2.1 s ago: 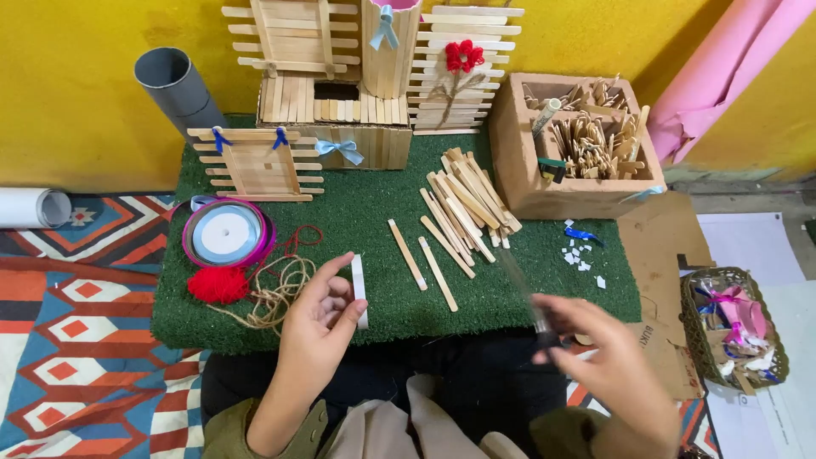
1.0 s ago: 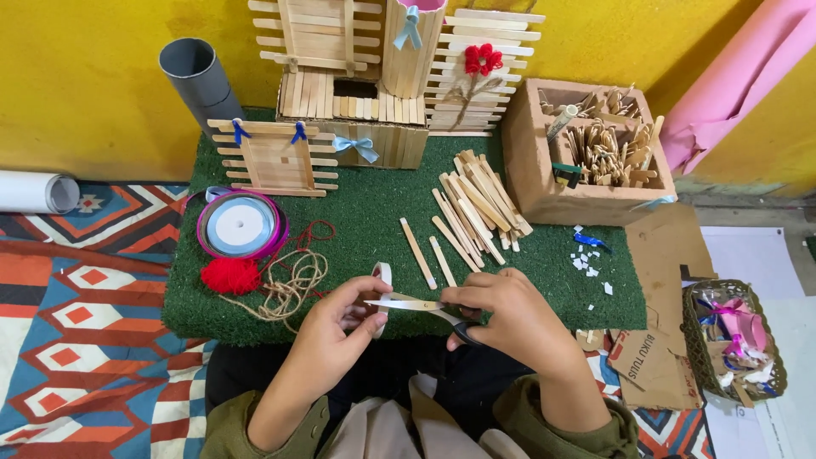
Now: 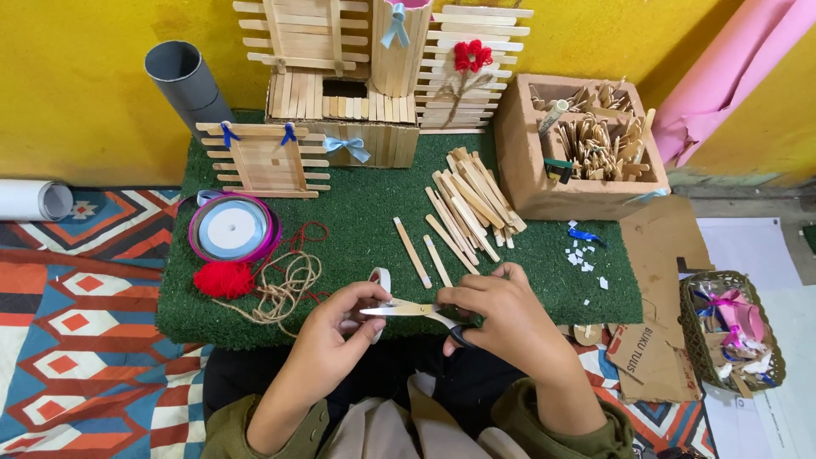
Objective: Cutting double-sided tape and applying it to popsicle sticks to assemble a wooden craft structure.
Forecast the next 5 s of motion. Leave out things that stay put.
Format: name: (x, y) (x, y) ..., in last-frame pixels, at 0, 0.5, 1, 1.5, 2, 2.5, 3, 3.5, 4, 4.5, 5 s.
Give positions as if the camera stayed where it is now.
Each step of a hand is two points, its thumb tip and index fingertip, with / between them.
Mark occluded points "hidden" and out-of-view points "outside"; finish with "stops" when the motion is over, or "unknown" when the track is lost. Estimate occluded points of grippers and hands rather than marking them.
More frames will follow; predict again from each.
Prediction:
black-handled scissors: (428, 311) (427, 311) (430, 314) (432, 316) (433, 317) (438, 315) (440, 328) (446, 332) (467, 308) (545, 277) (542, 275)
white double-sided tape roll: (379, 293) (377, 291) (382, 289) (388, 292) (393, 294) (387, 307) (390, 315) (399, 318) (404, 343) (391, 328) (436, 341)
left hand: (378, 328)/(387, 298) (374, 332)/(396, 299) (380, 332)/(397, 309) (388, 331)/(398, 314) (387, 333)/(399, 317) (380, 340)/(388, 306) (390, 350)/(409, 326) (393, 353)/(410, 329) (395, 366)/(414, 325) (384, 352)/(392, 311) (426, 370)/(450, 336)
right hand: (464, 337)/(440, 305) (446, 347)/(444, 301) (455, 347)/(446, 300) (457, 350)/(445, 297) (468, 343)/(447, 295) (453, 368)/(450, 312) (463, 380)/(451, 333) (467, 383)/(461, 337) (477, 377)/(480, 301) (525, 313)/(559, 301) (464, 343)/(462, 325)

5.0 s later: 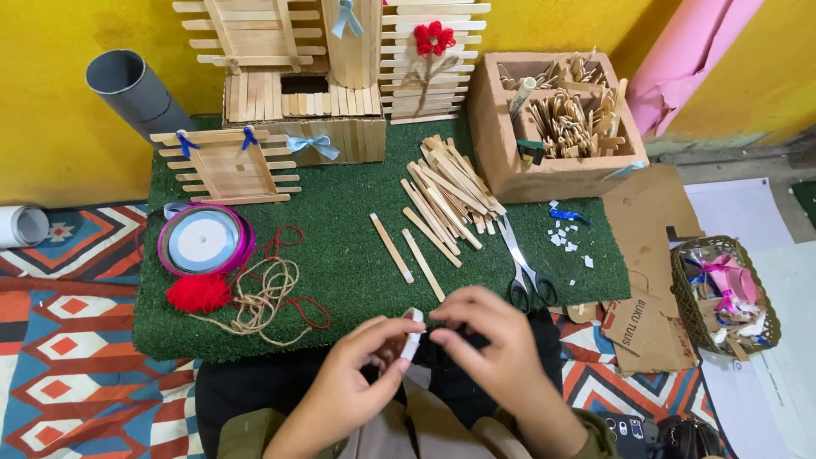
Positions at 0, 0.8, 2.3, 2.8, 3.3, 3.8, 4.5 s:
white double-sided tape roll: (408, 339) (417, 348) (296, 279) stops
wooden popsicle stick: (423, 265) (423, 265) (374, 302) (373, 302) (373, 308) stops
left hand: (401, 368)/(423, 333) (414, 386)/(412, 304) (399, 316)/(402, 307) (400, 315)/(403, 307) (401, 316)/(404, 310) (400, 317)/(405, 313) (405, 316)/(403, 317)
right hand: (436, 338)/(434, 320) (438, 333)/(442, 331) (417, 326)/(419, 326) (415, 330)/(416, 326) (416, 330)/(422, 324) (424, 324)/(420, 319) (418, 330)/(421, 317)

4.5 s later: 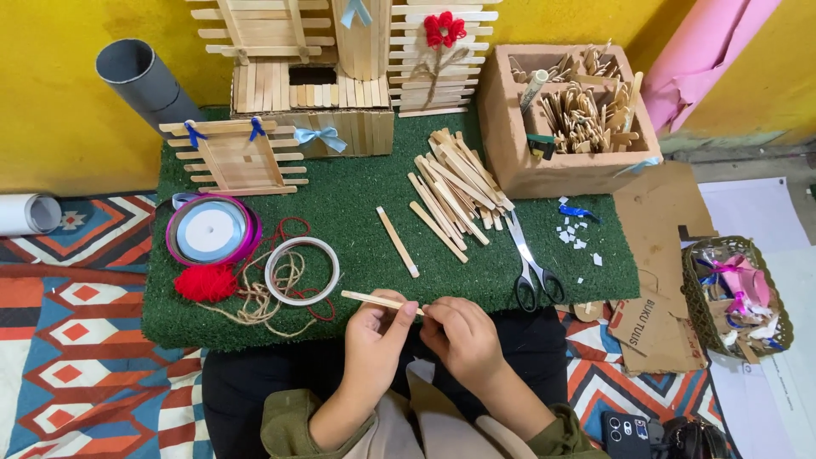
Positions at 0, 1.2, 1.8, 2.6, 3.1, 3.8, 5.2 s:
black-handled scissors: (527, 256) (535, 257) (557, 260) (461, 245) (462, 242) (446, 260) (432, 299)
white double-sided tape roll: (302, 272) (302, 272) (302, 272) (302, 272) (302, 272) (372, 274) (400, 284)
wooden popsicle stick: (383, 302) (412, 233) stops
left hand: (412, 310)/(410, 310) (418, 277)/(409, 238) (416, 275)/(417, 236) (410, 242)/(403, 215) (353, 267)/(346, 226) (370, 284)/(368, 257) (398, 317)/(410, 294)
right hand: (425, 324)/(428, 310) (536, 282)/(553, 267) (566, 299)/(575, 276) (470, 270)/(475, 231) (474, 266)/(475, 228) (439, 289)/(456, 247) (470, 322)/(448, 295)

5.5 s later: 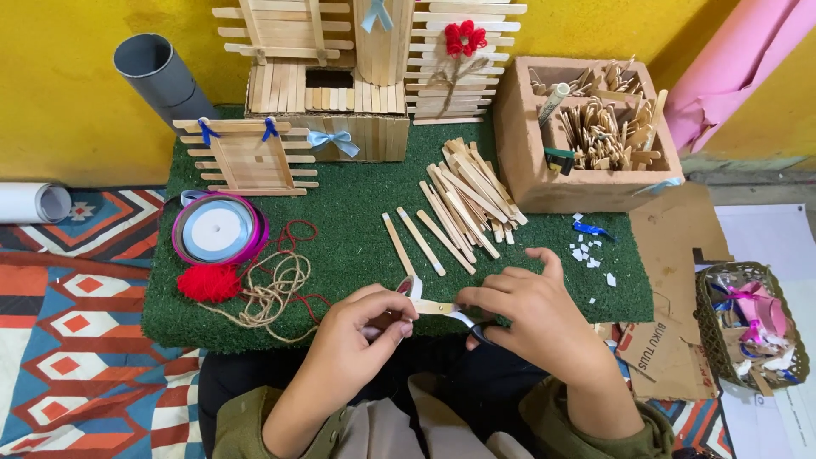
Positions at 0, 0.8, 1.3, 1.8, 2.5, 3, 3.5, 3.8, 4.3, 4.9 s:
black-handled scissors: (442, 309) (544, 269) stops
white double-sided tape roll: (408, 297) (411, 313) (449, 324) (383, 297) (375, 291) (362, 277) (382, 286) (387, 288) (396, 294) (397, 303)
wooden popsicle stick: (446, 242) (446, 242) (446, 242) (446, 242) (445, 254) (403, 303) (416, 313) (420, 317) (433, 327) (419, 322)
small white piece of tape: hidden hidden hidden hidden (485, 285) (469, 290) (451, 296) (464, 295) (486, 280) (480, 276)
left hand: (405, 332)/(415, 324) (409, 332)/(409, 295) (444, 353)/(453, 315) (397, 327)/(356, 260) (393, 315)/(373, 265) (397, 301)/(399, 291) (419, 324)/(424, 312) (414, 332)/(429, 308) (433, 337)/(436, 331) (423, 321)/(423, 323)
right hand: (486, 333)/(460, 304) (542, 310)/(556, 284) (459, 322)/(462, 314) (485, 280)/(495, 268) (477, 296)/(487, 288) (441, 338)/(455, 347) (435, 326)/(456, 301) (433, 328)/(468, 298) (450, 326)/(487, 281) (443, 335)/(479, 277)

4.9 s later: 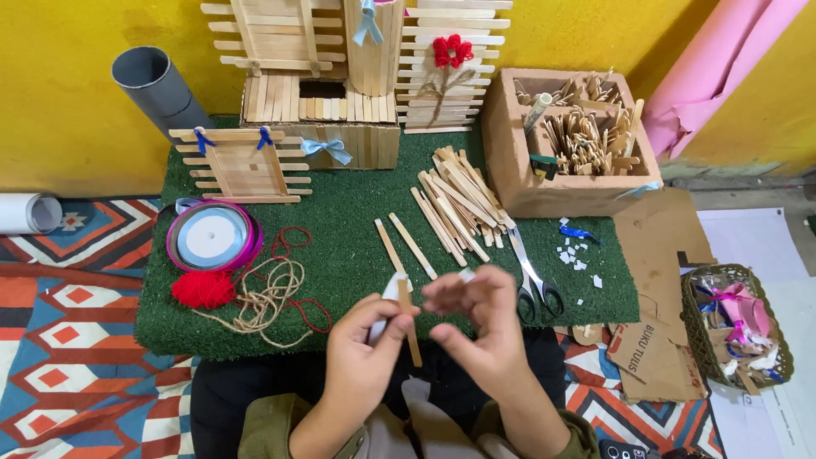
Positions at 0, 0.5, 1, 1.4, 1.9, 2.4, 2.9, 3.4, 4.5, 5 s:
white double-sided tape roll: (388, 303) (362, 281) (371, 291) (372, 292) (397, 307) (395, 321) (396, 320) (400, 323) (386, 303) (368, 292)
wooden popsicle stick: (409, 323) (397, 313) (399, 316) (403, 306) (387, 303) (404, 305) (405, 305) (408, 303) (390, 325) (452, 266)
small white piece of tape: (467, 274) (477, 302) (488, 329) (483, 295) (452, 298) hidden hidden hidden hidden hidden
left hand: (413, 321)/(413, 323) (380, 311)/(379, 302) (361, 308)/(362, 302) (394, 320)/(385, 287) (405, 324)/(407, 319) (417, 333)/(417, 333) (417, 334)/(417, 332) (421, 338)/(423, 336) (410, 333)/(418, 324) (382, 321)/(370, 270)
right hand: (432, 333)/(466, 276) (439, 328)/(454, 346) (450, 338)/(498, 329) (453, 336)/(483, 298) (452, 340)/(455, 299) (438, 344)/(438, 339) (439, 346)/(436, 338) (429, 350)/(443, 344) (428, 341)/(428, 301) (470, 307)/(473, 301)

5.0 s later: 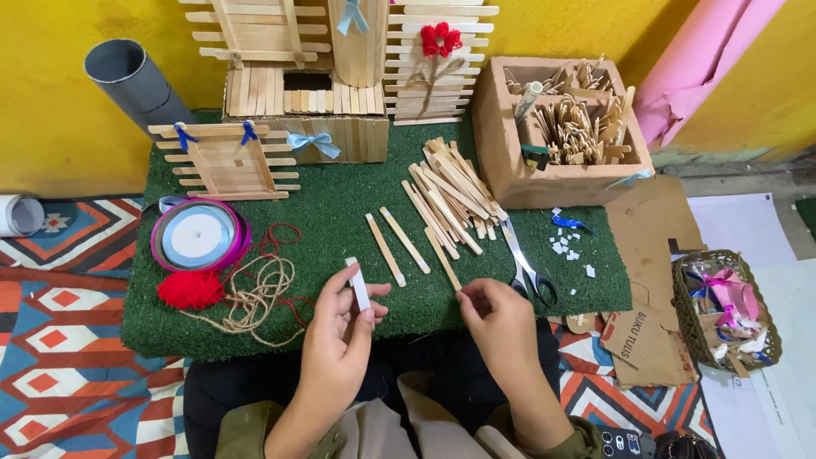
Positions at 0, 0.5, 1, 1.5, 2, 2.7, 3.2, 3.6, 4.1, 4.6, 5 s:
black-handled scissors: (520, 261) (520, 261) (520, 261) (520, 261) (528, 260) (574, 284) (447, 320) (430, 338) (444, 341) (543, 274) (540, 268)
white double-sided tape roll: (358, 288) (376, 296) (377, 301) (378, 301) (376, 298) (372, 297) (387, 317) (398, 339) (405, 341) (388, 323) (418, 329)
left hand: (373, 317)/(360, 266) (396, 331)/(385, 279) (402, 337)/(395, 286) (406, 338)/(400, 293) (385, 329)/(383, 307) (368, 325)/(370, 298) (384, 341)/(391, 305) (396, 357)/(411, 330) (409, 358)/(415, 340) (386, 343)/(386, 306) (417, 352)/(422, 315)
right hand: (463, 300)/(465, 294) (434, 315)/(426, 293) (413, 338)/(407, 314) (413, 340)/(408, 322) (519, 288)/(537, 269) (589, 320)/(588, 286) (448, 369)/(458, 312) (450, 378)/(445, 335) (463, 370)/(458, 339) (520, 304)/(556, 296) (471, 318)/(470, 297)

